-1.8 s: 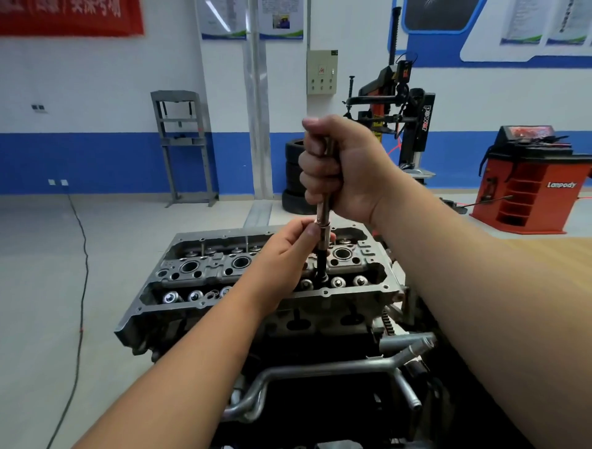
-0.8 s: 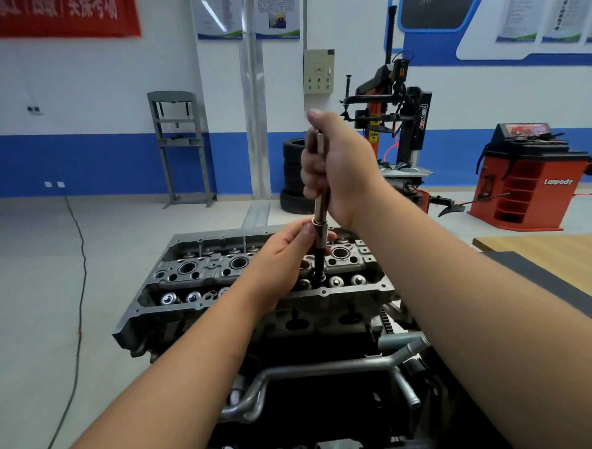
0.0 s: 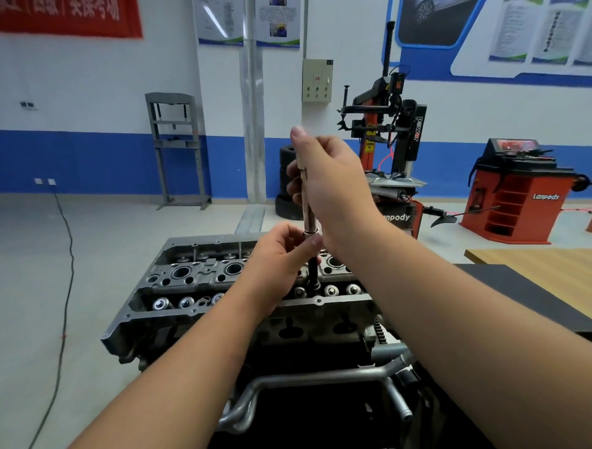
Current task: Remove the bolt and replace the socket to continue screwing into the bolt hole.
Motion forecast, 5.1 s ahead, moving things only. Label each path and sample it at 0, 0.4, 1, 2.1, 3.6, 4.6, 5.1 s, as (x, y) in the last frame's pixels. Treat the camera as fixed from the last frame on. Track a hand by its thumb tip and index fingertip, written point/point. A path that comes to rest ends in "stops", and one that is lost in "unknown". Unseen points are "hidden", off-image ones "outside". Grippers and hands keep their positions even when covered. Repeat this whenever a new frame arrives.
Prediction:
chrome extension bar with black socket bit: (310, 217) (315, 217) (314, 197) (317, 203) (320, 204) (318, 200) (318, 200)
left hand: (325, 233)/(314, 239) (316, 230)/(321, 240) (320, 234)/(318, 237) (319, 235)/(321, 232) (329, 233)/(334, 230) (314, 231)/(327, 230) (309, 230)/(328, 225)
right hand: (296, 131)/(293, 154) (306, 131)/(305, 167) (294, 173)/(304, 171) (305, 215)/(318, 222) (307, 217)/(317, 220) (315, 212)/(297, 216) (315, 213)/(295, 215)

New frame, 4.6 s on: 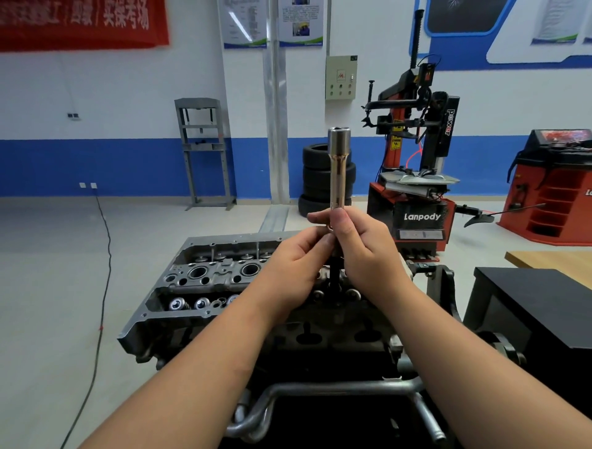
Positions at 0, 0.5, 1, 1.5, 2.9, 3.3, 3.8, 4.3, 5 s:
chrome extension bar with black socket bit: (338, 197) (337, 197) (340, 197) (341, 198) (339, 200) (332, 212) (335, 215) (328, 216) (335, 217)
right hand: (334, 209)/(314, 215) (333, 211)/(313, 213) (332, 211)/(317, 218) (329, 211)/(321, 218) (313, 206)/(329, 187) (323, 140)/(309, 158) (322, 129)/(325, 158) (307, 130)/(313, 159) (310, 130)/(329, 152)

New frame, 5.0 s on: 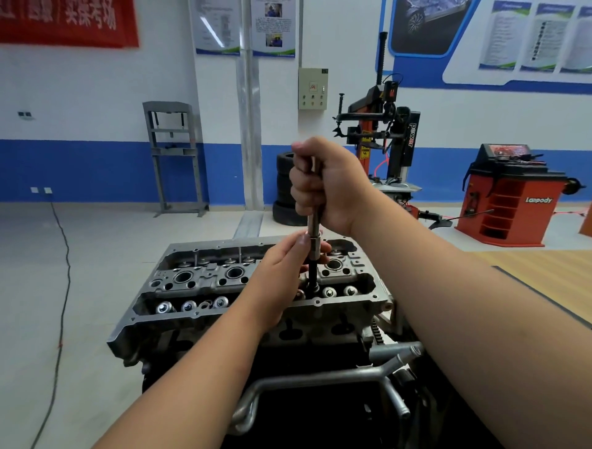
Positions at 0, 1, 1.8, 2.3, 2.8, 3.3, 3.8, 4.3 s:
left hand: (307, 231)/(330, 242) (324, 230)/(318, 242) (314, 231)/(327, 240) (313, 228)/(326, 241) (304, 234)/(322, 233) (309, 234)/(327, 238) (308, 233)/(323, 230) (312, 237)/(327, 231)
right hand: (292, 148)/(310, 168) (300, 147)/(301, 171) (296, 147)/(302, 173) (290, 149)/(297, 171) (290, 146)/(300, 171) (285, 145)/(302, 173) (297, 145)/(314, 174) (310, 146)/(320, 174)

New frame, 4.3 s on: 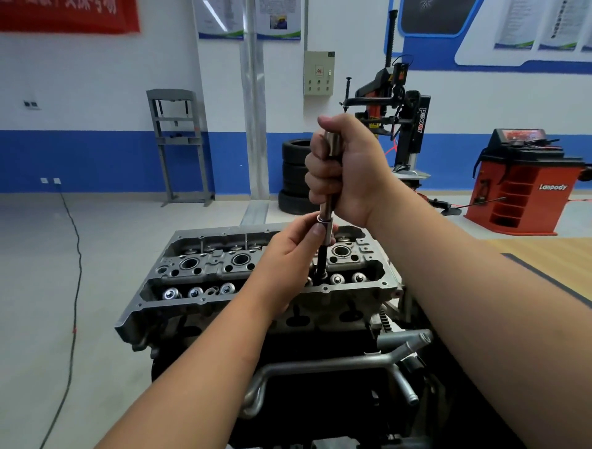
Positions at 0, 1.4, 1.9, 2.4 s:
chrome extension bar with black socket bit: (327, 206) (319, 213) (318, 213) (319, 256)
left hand: (320, 222)/(335, 216) (332, 220)/(330, 219) (328, 221)/(328, 222) (327, 226)/(329, 226)
right hand: (318, 124)/(328, 154) (313, 126)/(313, 151) (312, 127)/(307, 151) (308, 134)/(299, 154)

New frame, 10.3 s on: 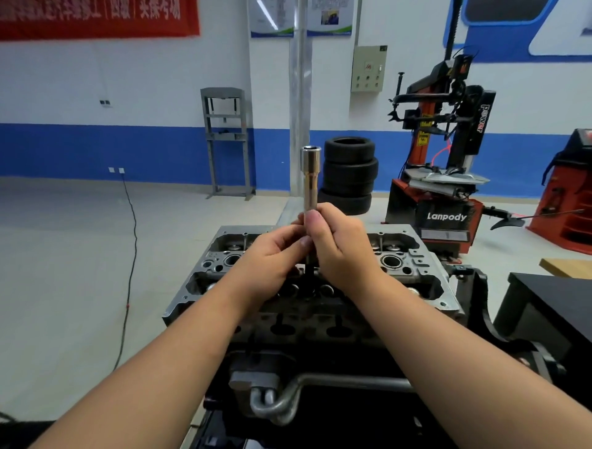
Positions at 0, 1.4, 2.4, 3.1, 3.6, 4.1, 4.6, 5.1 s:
chrome extension bar with black socket bit: (310, 202) (308, 203) (311, 203) (310, 200) (303, 226) (297, 236) (303, 269) (303, 272)
left hand: (315, 233)/(325, 232) (311, 235)/(322, 226) (315, 237)/(324, 231) (309, 230)/(320, 229) (326, 239)/(319, 239) (318, 245)/(316, 237) (319, 250)/(311, 244) (315, 249)/(314, 242)
right hand: (306, 211)/(299, 223) (296, 212)/(294, 220) (296, 213)/(297, 226) (305, 211)/(294, 222) (292, 132)/(285, 162) (286, 150)/(276, 172) (287, 154)/(281, 172) (289, 157)/(284, 168)

